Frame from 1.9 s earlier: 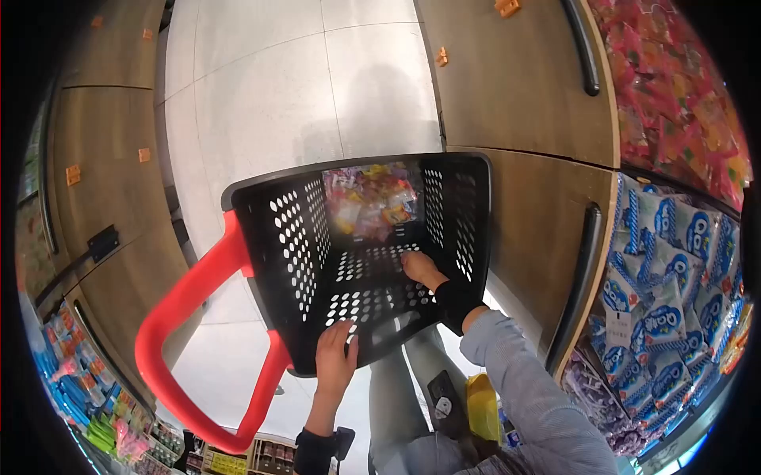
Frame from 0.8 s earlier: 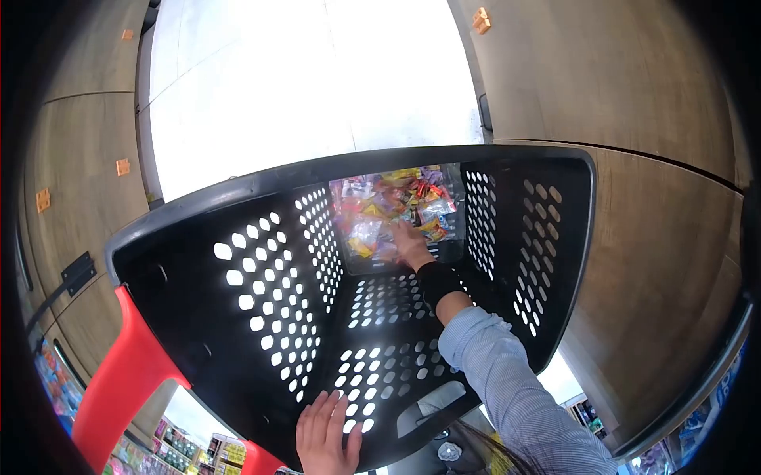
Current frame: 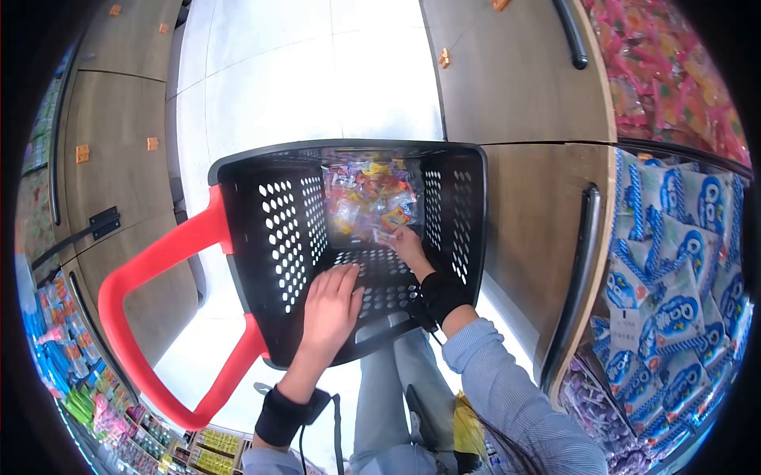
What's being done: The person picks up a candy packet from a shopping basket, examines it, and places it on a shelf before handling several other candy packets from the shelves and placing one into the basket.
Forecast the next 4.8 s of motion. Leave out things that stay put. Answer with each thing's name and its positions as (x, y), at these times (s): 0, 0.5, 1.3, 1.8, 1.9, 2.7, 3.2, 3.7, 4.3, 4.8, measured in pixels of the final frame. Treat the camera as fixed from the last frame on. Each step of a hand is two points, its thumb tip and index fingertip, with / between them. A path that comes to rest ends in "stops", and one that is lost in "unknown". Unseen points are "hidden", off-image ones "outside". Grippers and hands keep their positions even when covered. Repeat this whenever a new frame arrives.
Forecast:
white candy packet with orange and blue print: (385, 237) (391, 244) (379, 412) outside outside outside outside (660, 456) (683, 416) (680, 417)
left hand: (359, 290)/(356, 268) (371, 246)/(368, 234) (352, 410)/(348, 408) outside outside outside outside (653, 463)/(654, 465) (680, 422)/(684, 416) (676, 419)/(677, 416)
right hand: (387, 238)/(394, 235) (400, 242)/(405, 243) (414, 418)/(415, 410) outside outside outside outside (660, 457)/(663, 451) (680, 418)/(684, 412) (681, 419)/(684, 415)

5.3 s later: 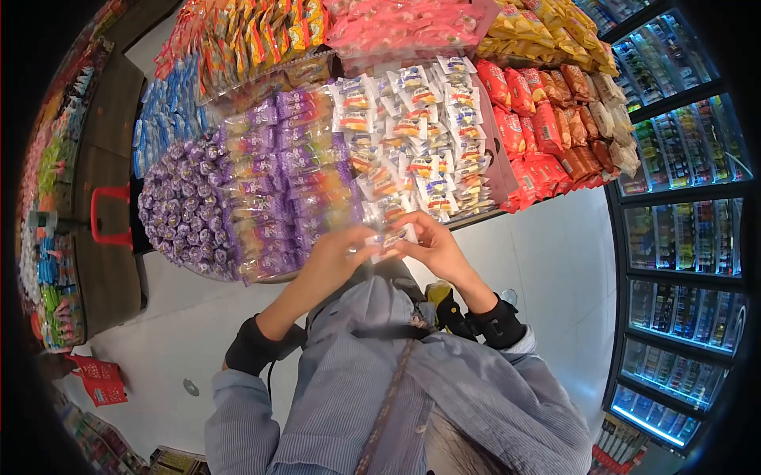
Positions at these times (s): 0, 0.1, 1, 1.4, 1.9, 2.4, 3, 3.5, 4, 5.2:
white candy packet with orange and blue print: (391, 237) (417, 220) (481, 185) (483, 181) (476, 181) (421, 184) (425, 168) (434, 172) stops
white candy packet with orange and blue print: hidden hidden hidden hidden hidden hidden hidden (371, 149) (434, 164) (374, 144)
left hand: (374, 251)/(371, 237) (369, 228)/(364, 215) (388, 186)/(387, 174) (387, 176)/(383, 169) (386, 181)/(385, 173) (392, 229)/(395, 217) (387, 213)/(393, 200) (361, 157)/(368, 149) (419, 176)/(413, 166) (359, 142)/(360, 139)
right hand: (397, 244)/(395, 225) (423, 224)/(423, 203) (486, 189)/(482, 171) (487, 181)/(483, 166) (480, 183)/(476, 167) (417, 187)/(418, 177) (437, 173)/(430, 163) (450, 182)/(444, 170) (459, 166)/(450, 165) (466, 176)/(456, 172)

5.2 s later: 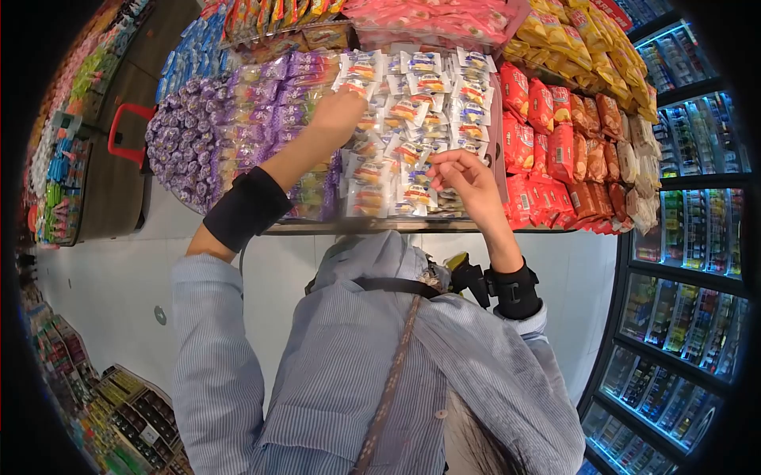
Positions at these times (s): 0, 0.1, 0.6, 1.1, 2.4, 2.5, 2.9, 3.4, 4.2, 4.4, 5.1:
white candy packet with orange and blue print: (408, 153) (408, 153) (408, 153) (408, 153) (422, 158) (424, 154) (427, 167) (423, 178) stops
white candy packet with orange stripe: (405, 110) (405, 110) (405, 110) (405, 110) (405, 110) (405, 110) (405, 110) (405, 110) (411, 119) (418, 126) (429, 122)
left hand: (353, 112)/(355, 110) (349, 113)/(354, 110) (368, 147)/(356, 143) (360, 136)/(359, 132) (408, 163)/(421, 148) (412, 158)/(420, 144) (418, 190)/(430, 172) (414, 154)/(423, 144) (397, 119)/(414, 104) (402, 136)/(418, 115) (373, 110)/(381, 87)
right hand: (443, 167)/(434, 161) (442, 168)/(433, 163) (438, 167)/(429, 161) (440, 168)/(431, 161) (459, 169)/(452, 162) (460, 169)/(453, 163) (474, 167)/(466, 161) (474, 170)/(467, 164) (471, 174)/(465, 168) stops

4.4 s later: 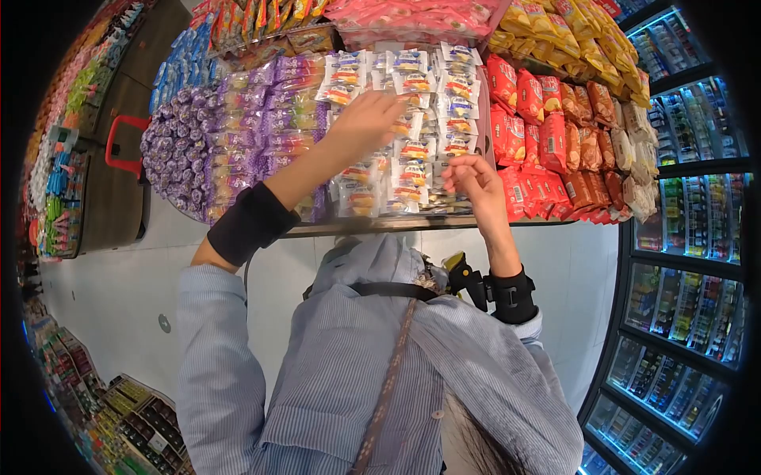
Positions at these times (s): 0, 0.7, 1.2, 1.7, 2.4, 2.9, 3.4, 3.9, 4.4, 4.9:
left hand: (388, 134)/(402, 112) (359, 110)/(365, 87) (337, 102)/(350, 80) (334, 101)/(347, 90) (367, 136)/(374, 112) (385, 130)/(381, 108) (415, 94)/(415, 75) (404, 145)/(411, 126) (417, 123)/(418, 103) (400, 76)/(411, 59)

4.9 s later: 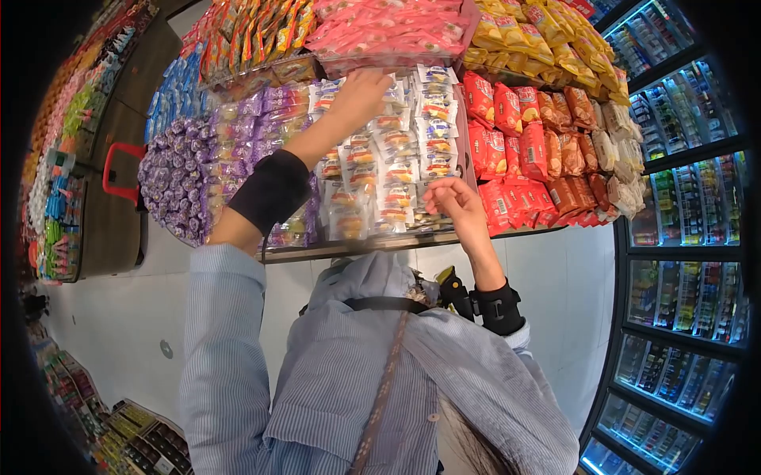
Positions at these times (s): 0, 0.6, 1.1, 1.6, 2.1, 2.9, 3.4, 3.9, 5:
left hand: (379, 101)/(389, 84) (351, 143)/(357, 129) (426, 123)/(434, 106) (445, 111)/(456, 94) (394, 162)/(396, 146) (374, 162)/(374, 150) (354, 215)/(358, 202) (331, 189)/(327, 175) (129, 304)/(129, 298)
right hand: (439, 189)/(430, 188) (437, 189)/(429, 188) (446, 192)/(438, 191) (457, 200)/(449, 198) (464, 198)/(457, 196) (461, 199)/(454, 197) (450, 199)/(442, 196) (423, 195)/(415, 196) (141, 280)/(141, 282)

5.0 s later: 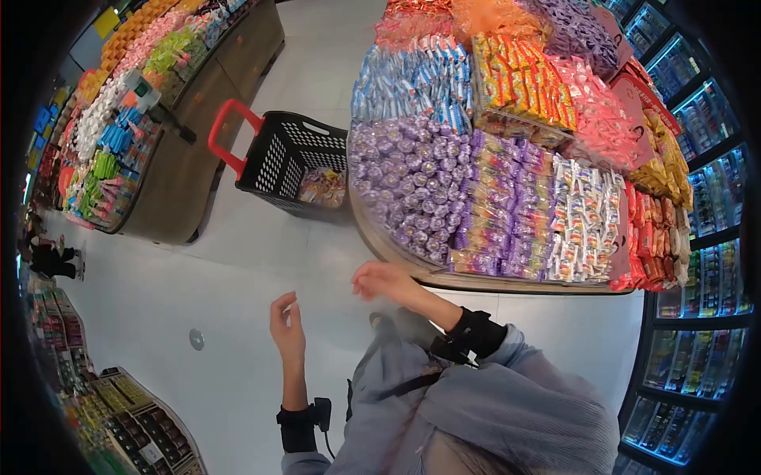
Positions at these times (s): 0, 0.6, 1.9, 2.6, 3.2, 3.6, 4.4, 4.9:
left hand: (293, 304)/(292, 296) (206, 218)/(209, 215) (263, 156)/(266, 154) (276, 182)/(276, 183) (281, 187)/(281, 188) (293, 177)/(293, 178) (308, 181)/(307, 182) (309, 189)/(308, 189)
right hand: (361, 280)/(356, 282) (253, 190)/(250, 192) (275, 161)/(275, 162) (312, 183)/(311, 184) (319, 186)/(318, 188) (323, 191)/(323, 192) (345, 205)/(346, 205) (346, 201)/(349, 201)

